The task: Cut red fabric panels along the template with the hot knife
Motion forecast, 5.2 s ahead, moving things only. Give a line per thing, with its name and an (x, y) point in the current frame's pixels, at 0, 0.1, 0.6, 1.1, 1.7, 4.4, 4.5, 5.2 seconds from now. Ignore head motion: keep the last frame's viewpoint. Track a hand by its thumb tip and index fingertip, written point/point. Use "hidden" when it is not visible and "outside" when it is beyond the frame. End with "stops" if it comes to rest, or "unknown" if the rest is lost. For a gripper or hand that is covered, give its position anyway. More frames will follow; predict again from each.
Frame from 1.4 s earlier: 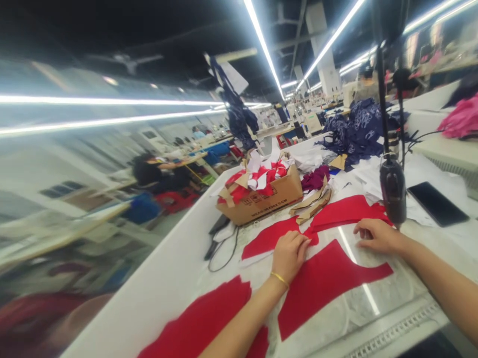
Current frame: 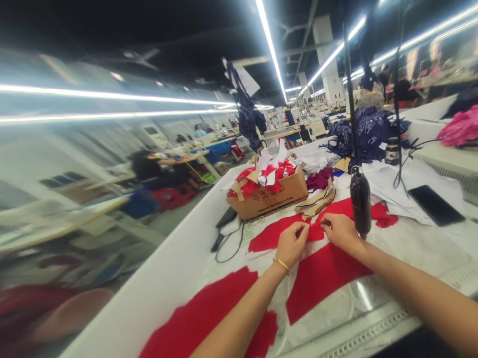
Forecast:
sheer red mesh piece: (280, 233) (279, 234) (284, 234) (308, 253) (332, 265) (234, 250) (236, 249) (228, 251)
sheer red mesh piece: hidden hidden hidden hidden hidden (289, 238) (289, 239) (317, 253)
left hand: (308, 226)/(310, 232) (306, 225)/(309, 230) (309, 232)/(308, 231) (274, 256)/(278, 263) (296, 300)/(303, 302) (224, 232)/(225, 237) (234, 233)/(234, 238) (286, 257)/(288, 267)
right hand: (323, 225)/(315, 223) (324, 225)/(316, 218) (318, 226)/(316, 229) (352, 254)/(350, 261) (388, 253)/(382, 256) (319, 244)/(320, 249) (320, 244)/(320, 250) (359, 254)/(362, 257)

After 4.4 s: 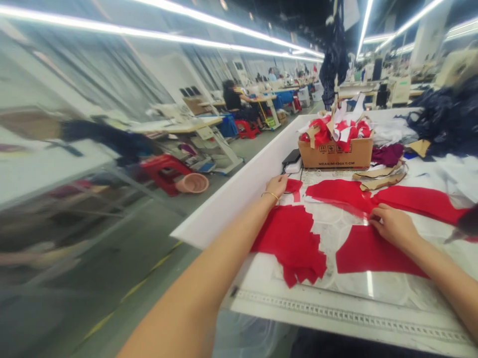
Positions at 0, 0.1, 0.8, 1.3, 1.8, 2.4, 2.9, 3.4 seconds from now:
black hot knife: (468, 223) (468, 223) (468, 223) (468, 223) (468, 223) (474, 195) outside outside
sheer red mesh piece: (344, 199) (343, 200) (372, 225) (385, 242) (388, 244) (377, 247) stops
left hand: (291, 169)/(290, 173) (299, 173)/(297, 177) (341, 214)/(339, 223) (356, 252)/(355, 256) (354, 258)/(365, 256) (463, 347)/(457, 288) outside/(470, 297) outside/(471, 296)
right hand: (374, 218)/(372, 223) (376, 218)/(373, 223) (431, 251)/(426, 255) (455, 260)/(451, 264) (477, 270)/(470, 270) (452, 233)/(473, 197) outside outside

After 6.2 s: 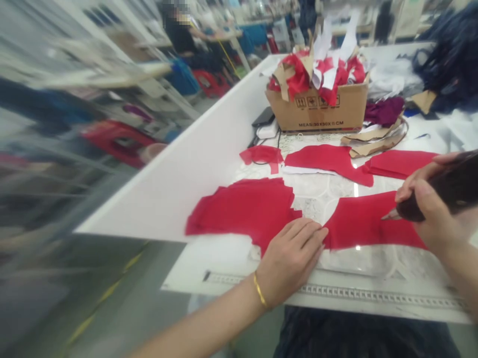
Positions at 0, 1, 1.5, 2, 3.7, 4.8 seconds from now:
black hot knife: (444, 189) (384, 193) (364, 199) (356, 234) (393, 150) (373, 177)
left hand: (319, 243)/(327, 233) (310, 247)/(323, 239) (304, 246)/(319, 240) (302, 244)/(318, 236) (372, 297)/(373, 237) (373, 297)/(370, 239)
right hand: (410, 180)/(432, 162) (326, 206)/(342, 183) (317, 205)/(329, 185) (317, 232)/(330, 219) (345, 160)/(359, 151) (330, 184)/(344, 167)

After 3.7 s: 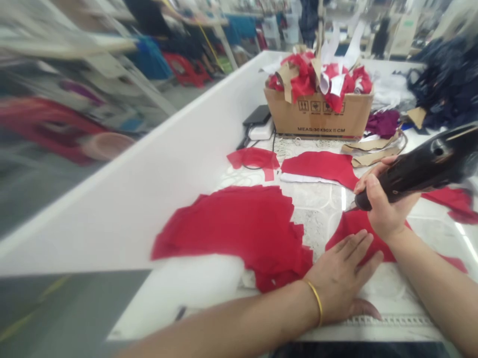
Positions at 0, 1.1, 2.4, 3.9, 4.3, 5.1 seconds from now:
black hot knife: (418, 169) (416, 200) (451, 168) hidden (458, 253) outside
left hand: (382, 319)/(381, 252) (389, 322)/(378, 255) (380, 299)/(365, 242) (337, 237)/(350, 231) (338, 238)/(351, 235) (334, 239)/(350, 237)
right hand: (364, 174)/(378, 166) (357, 203)/(376, 186) (410, 166)/(416, 165) unknown

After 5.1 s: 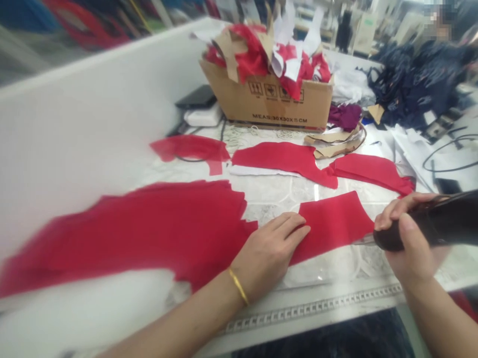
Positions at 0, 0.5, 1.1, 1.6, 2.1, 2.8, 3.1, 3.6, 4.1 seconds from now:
black hot knife: (433, 223) (462, 218) outside outside outside outside stops
red fabric panel: (330, 224) (330, 224) (330, 224) (330, 224) (330, 224) (333, 227) (248, 210) (170, 229) (171, 220)
sheer red mesh piece: (330, 222) (330, 222) (330, 222) (330, 222) (330, 222) (333, 225) (248, 207) (168, 226) (171, 217)
left hand: (290, 235)/(309, 230) (292, 245)/(317, 238) (365, 274)/(368, 237) (368, 270)/(367, 231) (296, 231)/(283, 223) (287, 226)/(281, 234) (168, 170)/(181, 159) (141, 236)/(153, 217) (218, 214)/(225, 204)
right hand: (394, 211)/(413, 199) (418, 209)/(439, 195) (447, 211)/(465, 200) (437, 209)/(455, 205) (452, 204)/(474, 195) (391, 238)/(393, 242) (334, 220)/(342, 220) (317, 238)/(318, 238) (374, 194)/(372, 179)

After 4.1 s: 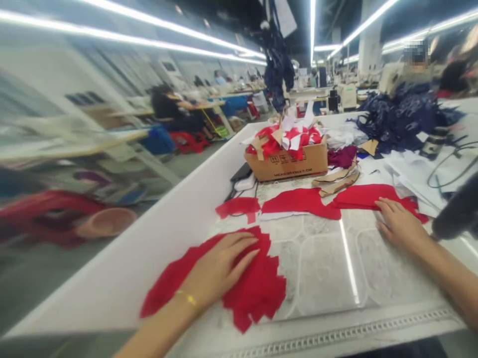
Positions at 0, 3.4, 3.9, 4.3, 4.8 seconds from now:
red fabric panel: (366, 197) (360, 217) (367, 233) (353, 272) (351, 261)
right hand: (378, 218)/(373, 204) (372, 226)/(376, 224) (376, 225)/(375, 222) (387, 235)/(387, 234) (378, 228)/(377, 228)

